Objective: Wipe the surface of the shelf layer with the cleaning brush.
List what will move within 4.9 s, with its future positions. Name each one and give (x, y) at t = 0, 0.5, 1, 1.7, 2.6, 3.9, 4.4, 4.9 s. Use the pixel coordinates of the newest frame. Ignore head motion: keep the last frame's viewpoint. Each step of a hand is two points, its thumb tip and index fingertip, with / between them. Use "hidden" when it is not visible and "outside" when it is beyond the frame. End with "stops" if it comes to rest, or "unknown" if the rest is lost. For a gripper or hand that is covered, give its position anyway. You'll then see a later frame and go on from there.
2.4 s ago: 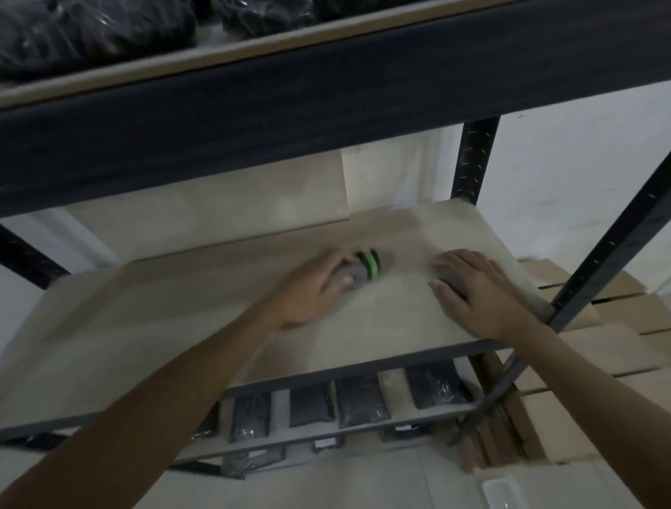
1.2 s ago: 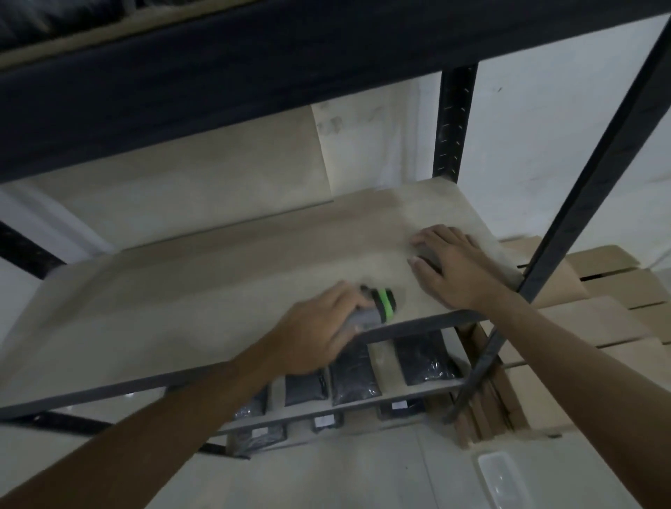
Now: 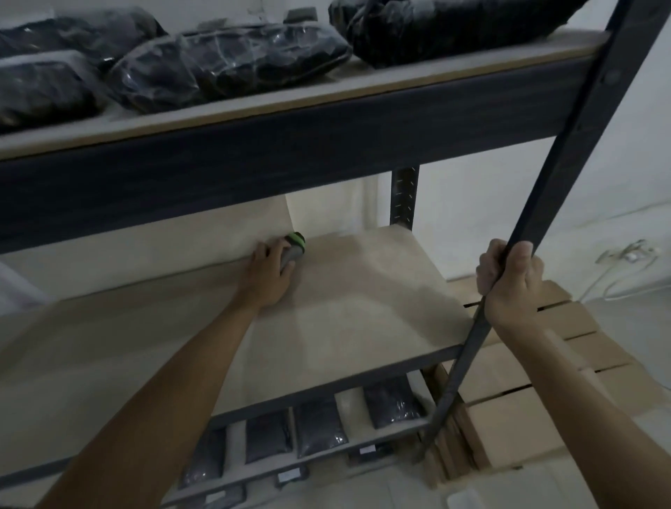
grey cleaning cloth with green stripe: (289, 252) (323, 226) (354, 224) (384, 227) (402, 271) (357, 231) (368, 288) (383, 303)
left hand: (291, 267)/(285, 253) (322, 240)/(322, 212) (354, 230)/(355, 207) (380, 232)/(384, 218) (396, 270)/(406, 263) (354, 237)/(359, 227) (363, 288)/(371, 279) (377, 307)/(382, 298)

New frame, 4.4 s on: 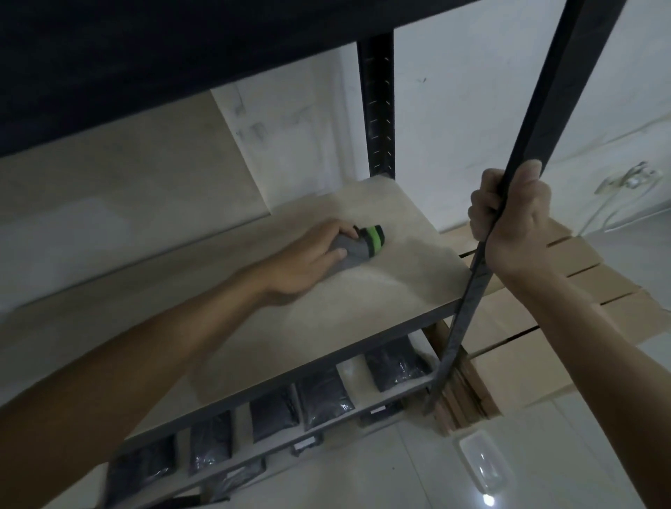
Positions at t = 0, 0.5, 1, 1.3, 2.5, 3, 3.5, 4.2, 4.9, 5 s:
grey cleaning cloth with green stripe: (349, 250) (368, 264) (317, 217) (323, 227) (364, 257) (322, 240) (270, 263) (305, 197) (411, 221) (423, 257)
left hand: (343, 250)/(352, 239) (362, 269)/(367, 258) (330, 217)/(316, 180) (322, 228)/(336, 200) (358, 264)/(364, 229) (315, 244)/(316, 216) (260, 265)/(261, 238) (303, 200)/(295, 182) (404, 221)/(414, 198) (414, 257)/(432, 232)
right hand: (541, 139)/(501, 212) (543, 141)/(506, 207) (534, 142)/(502, 211) (535, 144)/(501, 213) (531, 148)/(494, 219) (534, 147)/(499, 215) (533, 147)/(497, 214) (536, 142)/(498, 213) (530, 144)/(494, 206) (528, 144)/(494, 208)

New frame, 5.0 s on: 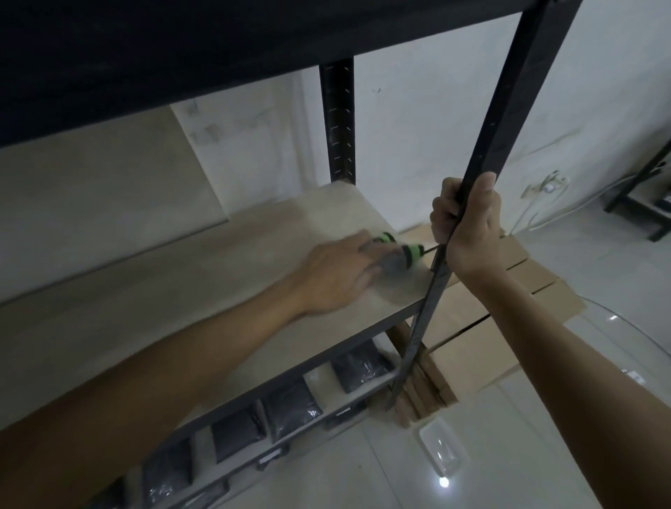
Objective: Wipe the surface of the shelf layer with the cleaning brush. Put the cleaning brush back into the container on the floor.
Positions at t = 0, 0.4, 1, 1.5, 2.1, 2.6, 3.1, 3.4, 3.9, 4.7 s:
grey cleaning cloth with green stripe: (388, 259) (361, 238) (250, 203) (332, 385) (161, 230) (191, 249) (200, 388) (176, 294) outside outside
left hand: (379, 260)/(395, 235) (357, 235)/(361, 209) (242, 208)/(239, 188) (316, 393)/(340, 355) (155, 238)/(162, 208) (178, 262)/(189, 242) (174, 400)/(194, 383) (156, 310)/(167, 294) outside/(186, 485) outside
right hand: (485, 157)/(454, 213) (485, 155)/(457, 211) (489, 158)/(461, 213) (491, 156)/(448, 217) (308, 296)/(308, 266) (307, 287)/(303, 256) (305, 291)/(304, 260) (307, 291)/(305, 262) (271, 370)/(265, 355) outside

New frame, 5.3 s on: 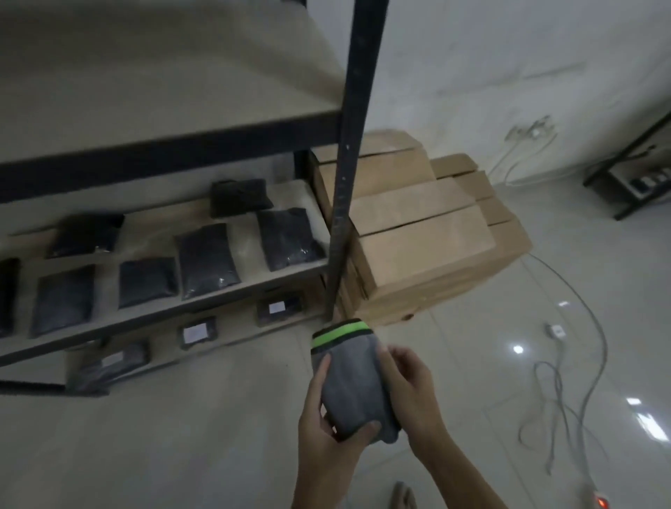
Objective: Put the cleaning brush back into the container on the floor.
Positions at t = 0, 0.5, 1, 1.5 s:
grey cleaning cloth with green stripe: (353, 382) (377, 390) (368, 356) (363, 362)
left hand: (382, 427)/(332, 359) (384, 400)/(359, 373) (357, 361)/(355, 357) (355, 355)/(347, 351)
right hand: (377, 344)/(374, 359) (388, 389)/(383, 392) (377, 356)/(375, 356) (366, 372)/(359, 346)

